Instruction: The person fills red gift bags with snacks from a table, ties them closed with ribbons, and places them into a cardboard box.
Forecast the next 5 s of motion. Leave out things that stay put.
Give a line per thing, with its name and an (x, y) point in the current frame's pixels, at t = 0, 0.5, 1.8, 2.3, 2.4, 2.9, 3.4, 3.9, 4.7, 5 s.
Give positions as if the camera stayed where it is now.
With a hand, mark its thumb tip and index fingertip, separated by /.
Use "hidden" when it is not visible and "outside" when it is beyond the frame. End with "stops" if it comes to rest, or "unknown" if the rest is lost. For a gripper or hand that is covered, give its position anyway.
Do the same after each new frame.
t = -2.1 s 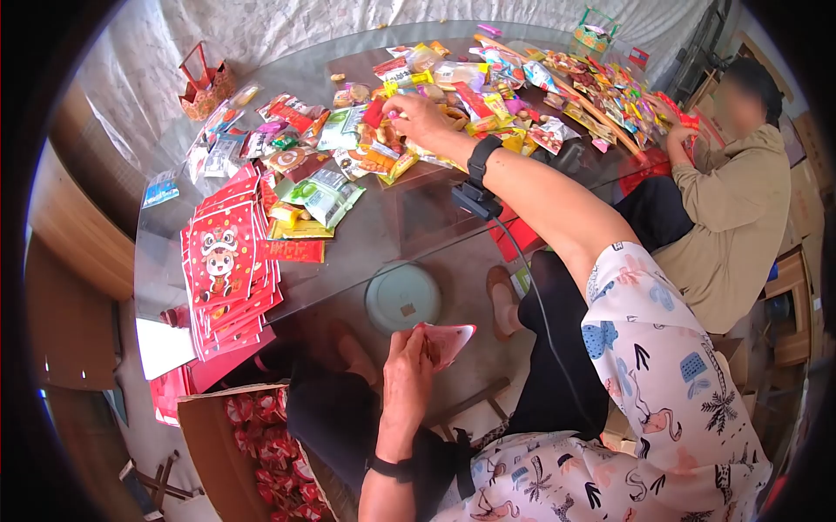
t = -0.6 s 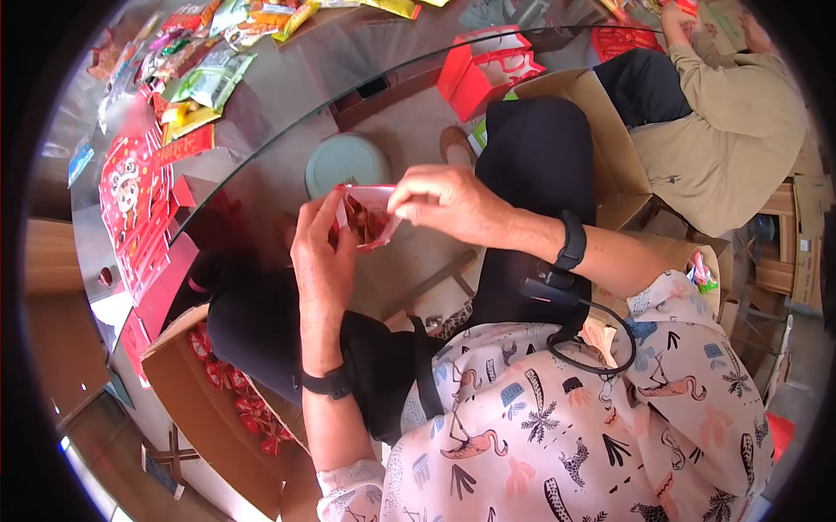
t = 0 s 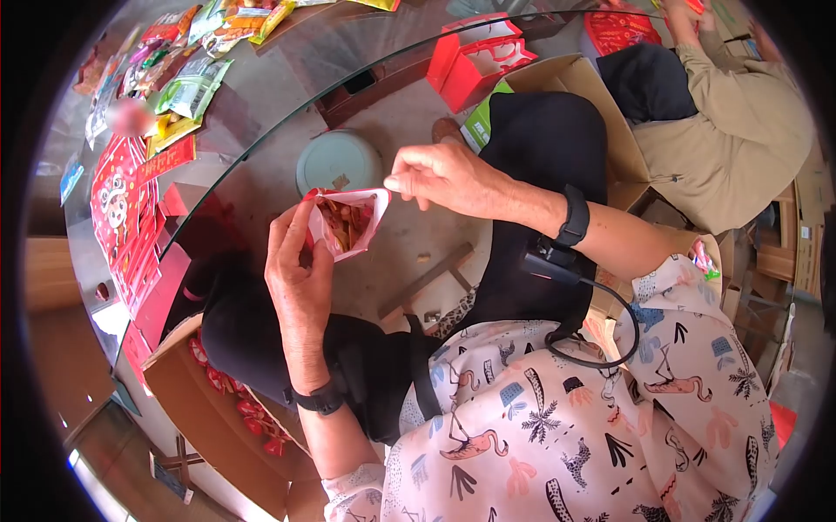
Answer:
red drawstring gift bag with gold ribbon: (347, 222) (359, 237) (301, 222) (309, 207) (307, 210) (309, 223) (319, 248) (358, 218) outside outside
small pale yellow snack: (425, 257) hidden hidden hidden hidden (310, 190) hidden hidden hidden hidden
left hand: (319, 240)/(313, 197) (310, 263)/(314, 223) (271, 243)/(267, 216) (279, 237)/(277, 204) (279, 238)/(275, 206) (282, 245)/(272, 209) (294, 270)/(280, 229) (300, 420)/(273, 399) (382, 494)/(377, 483) (122, 234)/(117, 195)
right hand: (391, 188)/(407, 190) (389, 199)/(383, 196) (424, 255)/(426, 255) (421, 265)/(423, 265) (412, 250)/(414, 251) (331, 180)/(308, 173) (366, 269)/(354, 256) (365, 185)/(361, 182) unknown

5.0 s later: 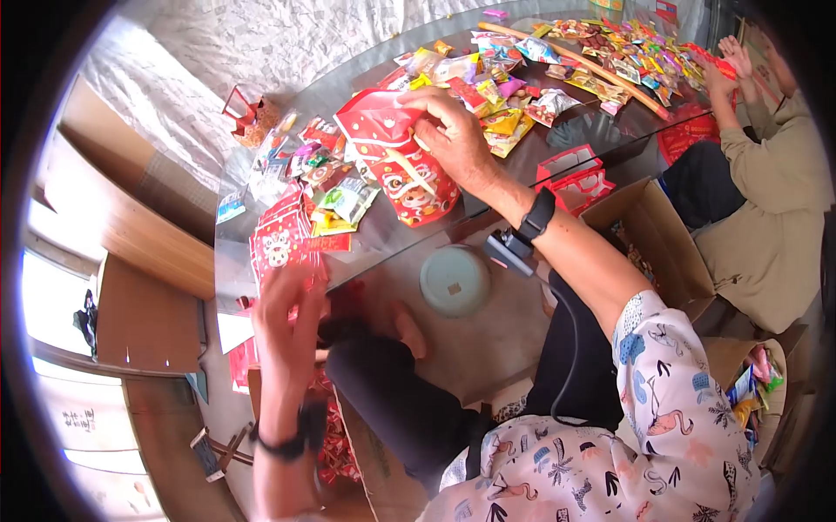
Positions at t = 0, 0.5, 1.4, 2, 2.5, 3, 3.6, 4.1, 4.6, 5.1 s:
red drawstring gift bag with gold ribbon: (400, 159) (397, 146) (381, 139) (374, 143) (352, 149) (342, 156) (342, 157) (357, 153) stops
left hand: (318, 290)/(319, 273) (380, 172)/(384, 173) (372, 175)/(406, 174) (375, 170)/(395, 158) (358, 173)/(378, 154) (348, 173)/(365, 156) (359, 174)/(363, 168) (363, 178)/(394, 169) (367, 177)/(386, 171) (366, 178)/(384, 173)
right hand: (417, 124)/(404, 108) (426, 117)/(421, 86) (396, 174)/(400, 190) (405, 192)/(408, 204) (393, 197)/(395, 201) (380, 203)/(384, 214) (376, 201)/(378, 215) (384, 199)/(382, 209) (391, 195)/(383, 210) (387, 200)/(388, 217)

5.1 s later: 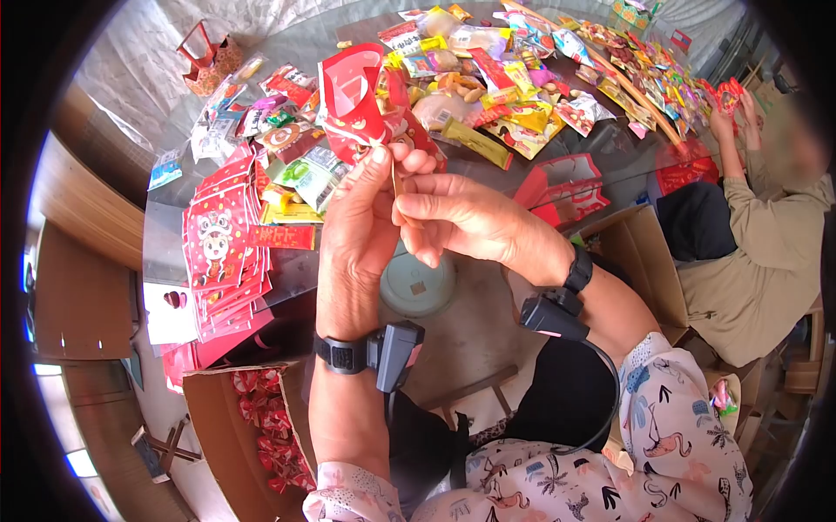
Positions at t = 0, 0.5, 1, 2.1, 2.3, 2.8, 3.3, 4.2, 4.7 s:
red drawstring gift bag with gold ribbon: (370, 120) (366, 129) (380, 130) (365, 135) (369, 136) (366, 140) (364, 149) (356, 138) (358, 158)
left hand: (373, 153)/(400, 150) (362, 156)/(382, 154) (392, 159)/(414, 161) (365, 150)/(398, 151) (371, 154)/(401, 152) (363, 164)/(390, 158) (364, 163)/(386, 156) (355, 163)/(362, 160) (283, 138)/(304, 113)
right hand: (407, 194)/(402, 218) (404, 244)/(421, 259) (409, 250)/(423, 261) (411, 185)/(397, 175) (398, 183)/(384, 199) (390, 208)/(396, 229) (391, 221)/(408, 240) (380, 162)/(372, 162) (380, 115)/(365, 117)

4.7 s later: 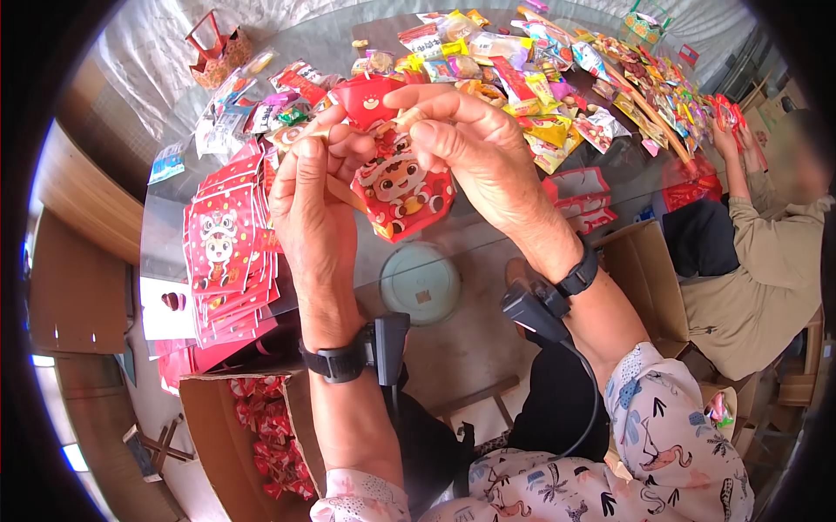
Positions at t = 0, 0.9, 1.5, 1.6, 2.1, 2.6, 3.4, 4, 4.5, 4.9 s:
red drawstring gift bag with gold ribbon: (392, 167) (395, 162) (400, 167) (400, 170) (395, 177) (394, 171) (414, 174) (409, 177) (405, 173) (403, 171)
left hand: (309, 138)/(332, 112) (341, 146)/(345, 127) (376, 154)/(373, 137) (379, 154)/(379, 142) (384, 150)/(362, 125) (363, 148)/(358, 142) (403, 169)/(404, 158) (397, 170)/(392, 156) (383, 156)/(384, 139) (387, 152)/(385, 149)
right hand: (423, 123)/(403, 123) (399, 127)/(379, 117) (396, 135)/(395, 131) (394, 142)/(390, 137) (396, 144)/(386, 148) (397, 138)/(398, 143) (419, 128)/(410, 139) (413, 154)/(404, 140) (413, 147)/(413, 129) (414, 138)/(422, 136)

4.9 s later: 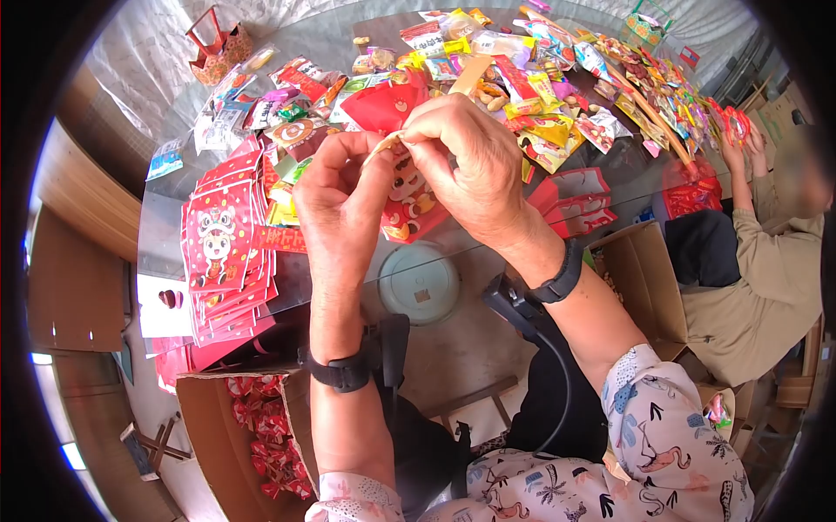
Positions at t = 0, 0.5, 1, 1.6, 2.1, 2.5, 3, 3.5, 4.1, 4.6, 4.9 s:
red drawstring gift bag with gold ribbon: (402, 170) (398, 171) (393, 171) stops
left hand: (386, 150)/(384, 147) (376, 150)/(390, 146) (368, 157)/(375, 151) (357, 157)/(359, 150) (366, 154)/(366, 148) (345, 149)/(347, 147) (346, 151)/(346, 151) (354, 150)/(358, 147) (322, 151)/(321, 155) (311, 154)/(308, 158) (309, 150)/(309, 154)
right hand: (414, 137)/(422, 134) (408, 155)/(416, 156) (404, 160)/(410, 161) (393, 160)/(402, 157) (397, 152)/(403, 147) (406, 151)/(415, 149) (396, 161)/(396, 145) (400, 152)/(405, 148) (417, 152)/(425, 148) (432, 152)/(443, 150) (425, 158)/(434, 156)

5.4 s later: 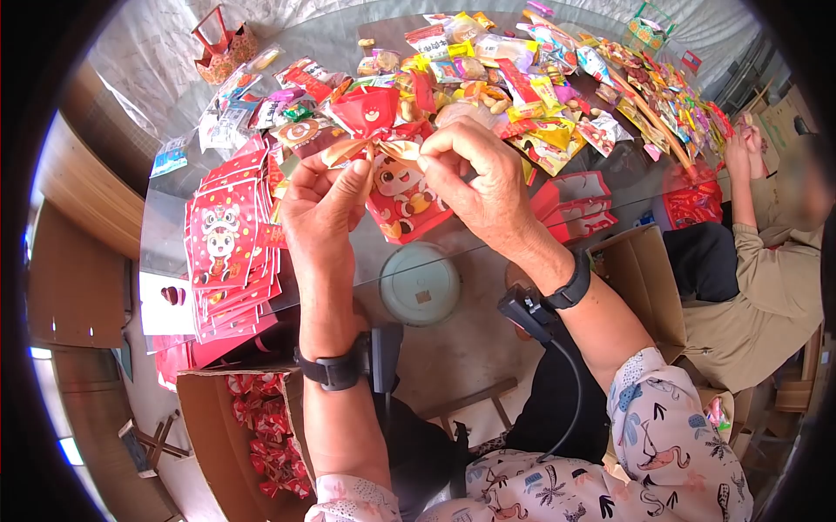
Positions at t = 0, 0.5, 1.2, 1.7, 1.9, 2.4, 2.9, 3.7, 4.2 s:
red drawstring gift bag with gold ribbon: (395, 170) (393, 173) (395, 172) (391, 172) (393, 173) (395, 175) (398, 178) (462, 247) (498, 362)
left hand: (354, 152)/(350, 148) (366, 170)/(363, 165) (370, 161)/(371, 156) (366, 152)/(371, 157) (362, 152)/(368, 164) (359, 152)/(366, 164) (357, 153)/(356, 154) (423, 236)/(419, 216) (453, 341)/(450, 320)
right hand: (427, 160)/(436, 157) (426, 159)/(437, 153) (412, 160)/(417, 150) (415, 162)/(422, 153) (418, 161)/(428, 154) (421, 156)/(436, 153) (425, 162)/(434, 156) (505, 223)/(511, 193) (540, 333)/(539, 330)

